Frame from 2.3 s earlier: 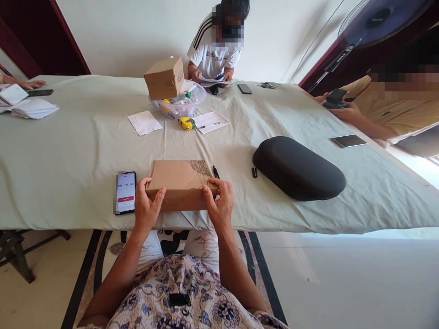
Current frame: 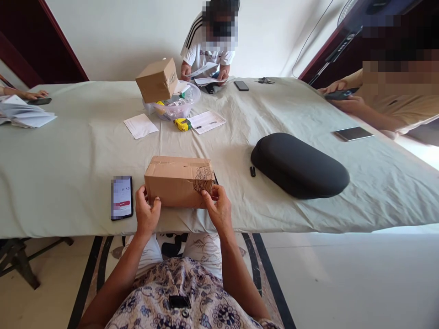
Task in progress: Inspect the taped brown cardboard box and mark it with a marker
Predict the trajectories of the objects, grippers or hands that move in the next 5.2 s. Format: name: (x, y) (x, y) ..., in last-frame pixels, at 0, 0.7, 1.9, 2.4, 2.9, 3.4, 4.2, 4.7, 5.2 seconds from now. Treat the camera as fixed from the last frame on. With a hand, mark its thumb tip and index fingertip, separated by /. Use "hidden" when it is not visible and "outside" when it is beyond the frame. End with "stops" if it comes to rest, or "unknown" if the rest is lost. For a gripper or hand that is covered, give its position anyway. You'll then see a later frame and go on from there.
taped brown cardboard box with scribbles: (179, 181) (177, 179) (177, 181) (177, 181) (176, 178) (175, 179) (171, 177) stops
left hand: (156, 197)/(148, 186) (160, 191)/(138, 178) (157, 194)/(151, 181) (159, 194)/(153, 180) (160, 187)/(153, 174) (159, 191)/(151, 178) (191, 187)/(198, 181) (188, 187)/(193, 176) (179, 187)/(180, 178)
right hand: (203, 190)/(207, 189) (193, 190)/(213, 173) (208, 173)/(211, 167) (208, 168)/(206, 167) (201, 179)/(206, 170) (202, 181)/(204, 170) (201, 181)/(201, 171) (210, 176)/(210, 172) (217, 179)/(212, 174)

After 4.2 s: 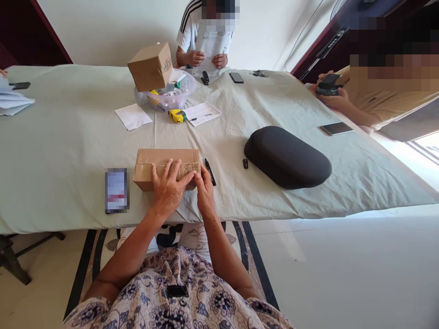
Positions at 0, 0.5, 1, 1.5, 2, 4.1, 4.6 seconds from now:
black marker pen: (210, 171) (208, 168) (210, 174) (214, 181) (214, 176) (207, 180) (207, 180)
black smartphone with timer app: (117, 190) (117, 190) (117, 190) (117, 190) (117, 190) hidden (179, 189)
left hand: (187, 179)/(194, 172) (185, 179)/(189, 167) (176, 179)/(177, 170) stops
right hand: (197, 172)/(197, 163) (206, 168)/(205, 164) (212, 171)/(208, 166) (211, 177)/(209, 173) (210, 169)/(210, 174) (221, 184)/(222, 180) (199, 218)/(184, 199)

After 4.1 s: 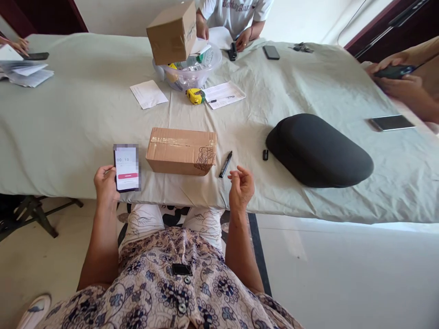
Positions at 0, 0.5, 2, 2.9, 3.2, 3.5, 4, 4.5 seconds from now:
taped brown cardboard box with scribbles: (181, 151) (181, 151) (181, 151) (181, 151) (181, 151) (197, 150) (194, 150) (183, 148)
black smartphone with timer app: hidden (192, 171) (121, 164) stops
right hand: (235, 172)/(236, 168) (209, 202)/(195, 182) (221, 176)/(221, 173) (225, 177)/(226, 172) (228, 174)/(229, 170) (224, 163)/(224, 152) (207, 167)/(218, 149) (187, 178)/(202, 149)

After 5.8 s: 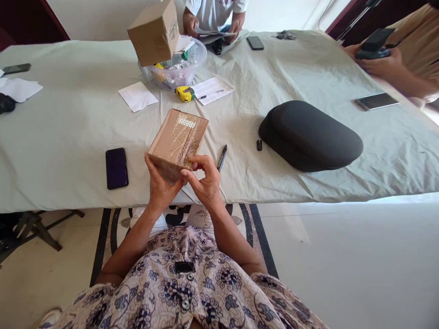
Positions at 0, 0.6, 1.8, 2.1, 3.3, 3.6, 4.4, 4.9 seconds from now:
taped brown cardboard box with scribbles: (178, 144) (177, 146) (177, 156) (175, 150) (177, 153) (177, 154) (177, 161) (174, 156)
left hand: (185, 175)/(144, 152) (190, 174)/(164, 154) (152, 169)/(145, 161) (150, 165)/(147, 161) (160, 169)/(146, 161) (164, 170)/(145, 162) (163, 183)/(142, 165) (161, 169)/(136, 155)
right hand: (182, 170)/(188, 161) (184, 161)/(192, 138) (211, 151)/(210, 141) (199, 170)/(201, 153) (196, 176)/(203, 155) (196, 177)/(202, 156) (212, 158)/(206, 160) (205, 166)/(203, 157)

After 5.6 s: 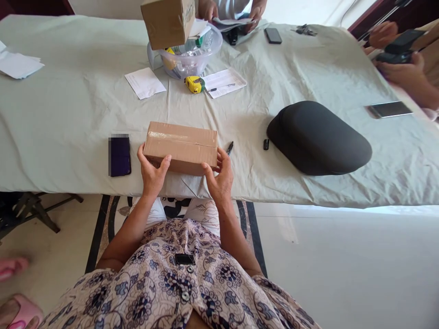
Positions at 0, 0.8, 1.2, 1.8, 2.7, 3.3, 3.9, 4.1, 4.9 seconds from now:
taped brown cardboard box with scribbles: (181, 147) (191, 134) (187, 137) (179, 134) (178, 137) (187, 135) (179, 137) (175, 137) (188, 146)
left hand: (170, 157)/(146, 147) (185, 167)/(183, 151) (179, 166)/(178, 152) (150, 161)/(154, 153) unknown
right hand: (199, 163)/(215, 147) (188, 165)/(190, 158) (211, 157)/(211, 153) (201, 161)/(200, 157) (199, 166)/(200, 159) (192, 163)/(188, 160) (190, 172)/(193, 158) (190, 174)/(191, 161) (190, 172)/(213, 140)

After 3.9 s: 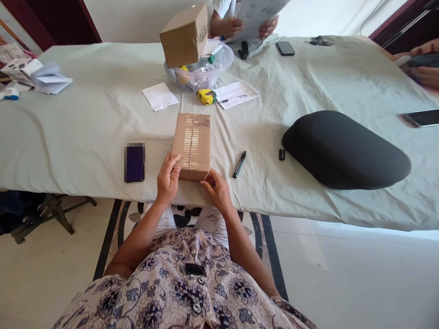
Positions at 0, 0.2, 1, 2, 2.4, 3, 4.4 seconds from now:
taped brown cardboard box with scribbles: (191, 146) (188, 146) (201, 155) (195, 165) (198, 159) (207, 145) (204, 146)
left hand: (179, 167)/(180, 156) (168, 166)/(172, 156) (169, 171)/(176, 162) (184, 195)/(172, 163) (176, 191)/(166, 161) (192, 176)/(183, 142) (188, 178)/(175, 150)
right hand: (202, 180)/(205, 167) (201, 183)/(203, 170) (202, 181)/(226, 150) (228, 158)/(222, 154) (241, 157)/(235, 144) (233, 154)/(235, 137) (213, 173)/(217, 160)

